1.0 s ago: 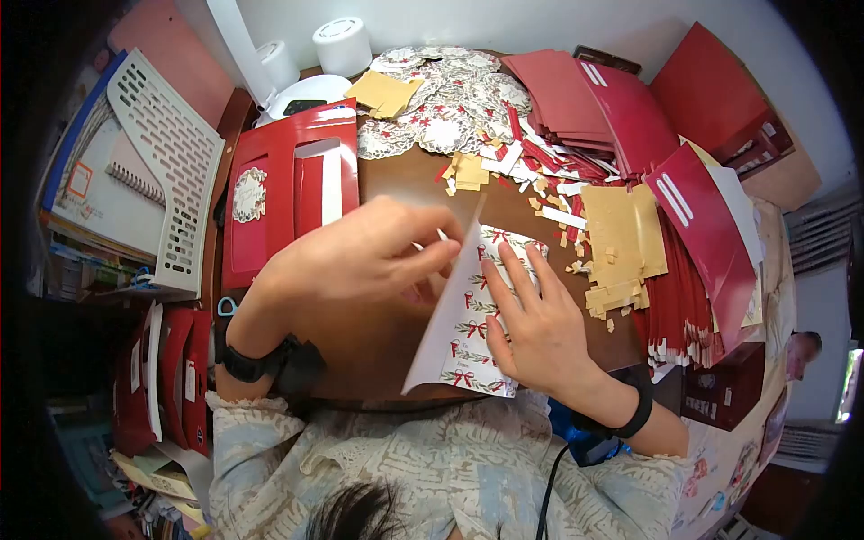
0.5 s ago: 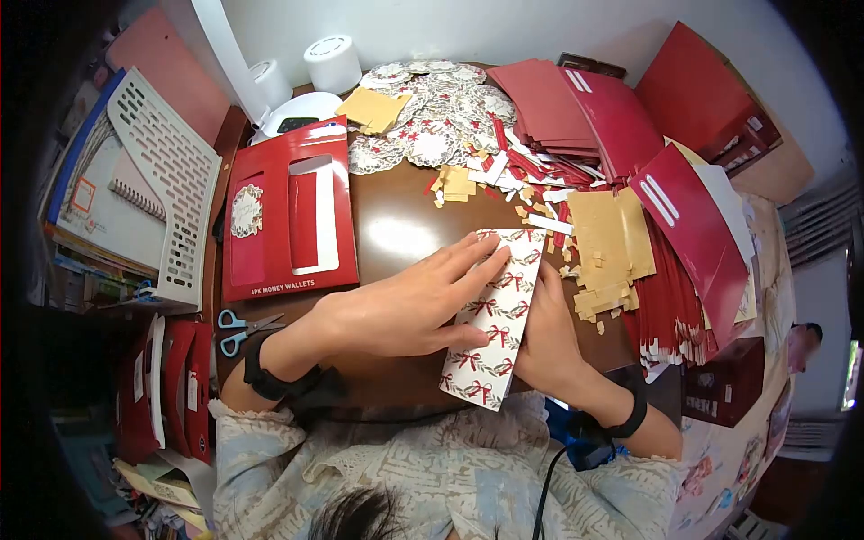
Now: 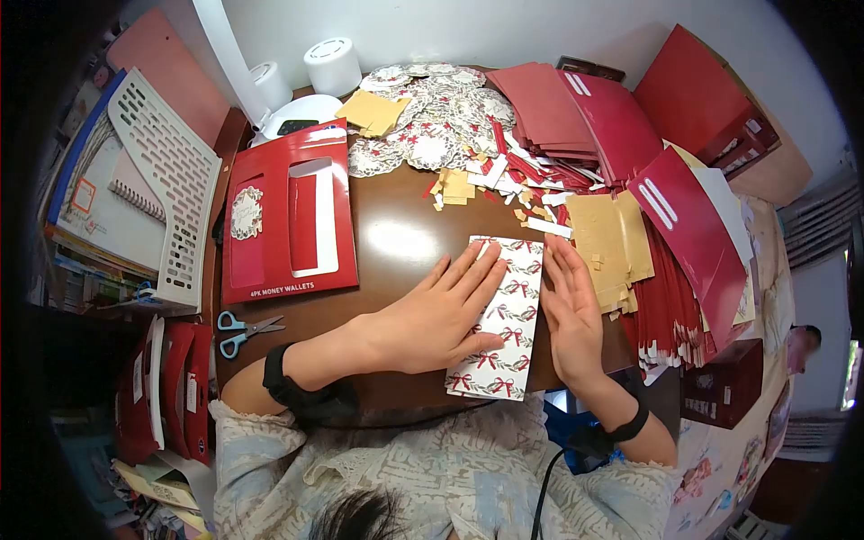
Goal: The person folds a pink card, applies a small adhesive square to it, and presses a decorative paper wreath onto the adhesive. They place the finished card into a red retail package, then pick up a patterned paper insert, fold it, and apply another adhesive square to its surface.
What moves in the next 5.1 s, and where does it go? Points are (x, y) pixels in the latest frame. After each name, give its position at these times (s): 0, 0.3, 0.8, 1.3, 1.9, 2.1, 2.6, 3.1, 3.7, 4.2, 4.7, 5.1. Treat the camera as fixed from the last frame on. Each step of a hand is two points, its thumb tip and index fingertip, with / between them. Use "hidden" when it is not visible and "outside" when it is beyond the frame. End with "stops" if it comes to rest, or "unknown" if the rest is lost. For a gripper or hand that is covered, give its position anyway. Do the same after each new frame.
white paper insert with red bow pattern: (497, 319) (495, 317) (489, 315) (491, 311) (488, 314) (486, 315) (488, 319) (489, 323) (488, 312) (486, 303) stops
left hand: (496, 344)/(496, 263) (488, 339)/(493, 264) (479, 380)/(484, 264) unknown
right hand: (547, 284)/(554, 237) (475, 322)/(503, 251) (468, 326)/(506, 257) (468, 330)/(499, 260) (466, 330)/(499, 262) (465, 331)/(499, 262) stops

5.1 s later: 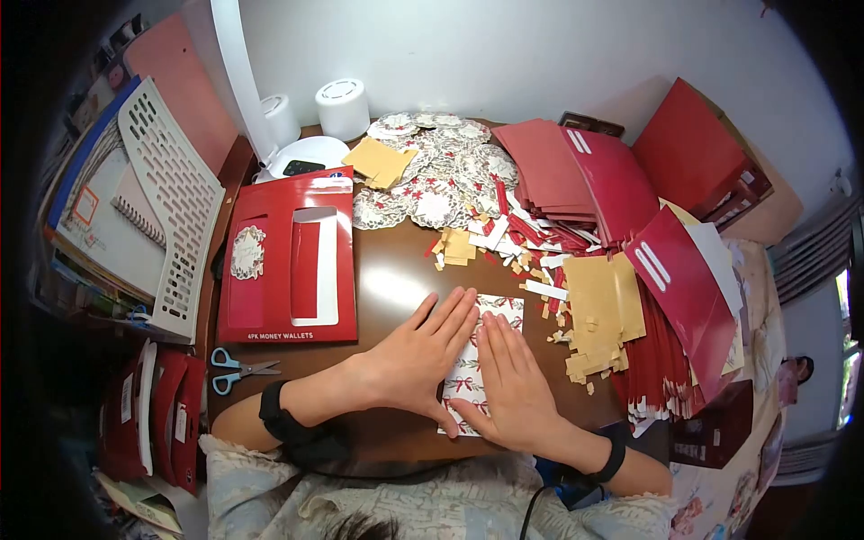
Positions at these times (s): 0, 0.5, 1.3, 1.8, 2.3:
small tan adhesive piece: (559, 336) (559, 336) (559, 336) (556, 345) (512, 364)
left hand: (453, 431)/(469, 309) (461, 417)/(479, 313) (468, 411)/(483, 318) (465, 416)/(501, 366) (489, 368)/(500, 350)
right hand: (454, 400)/(484, 330) (477, 393)/(488, 330) (562, 361)/(570, 340) (562, 354)/(563, 329) (525, 376)/(523, 350)

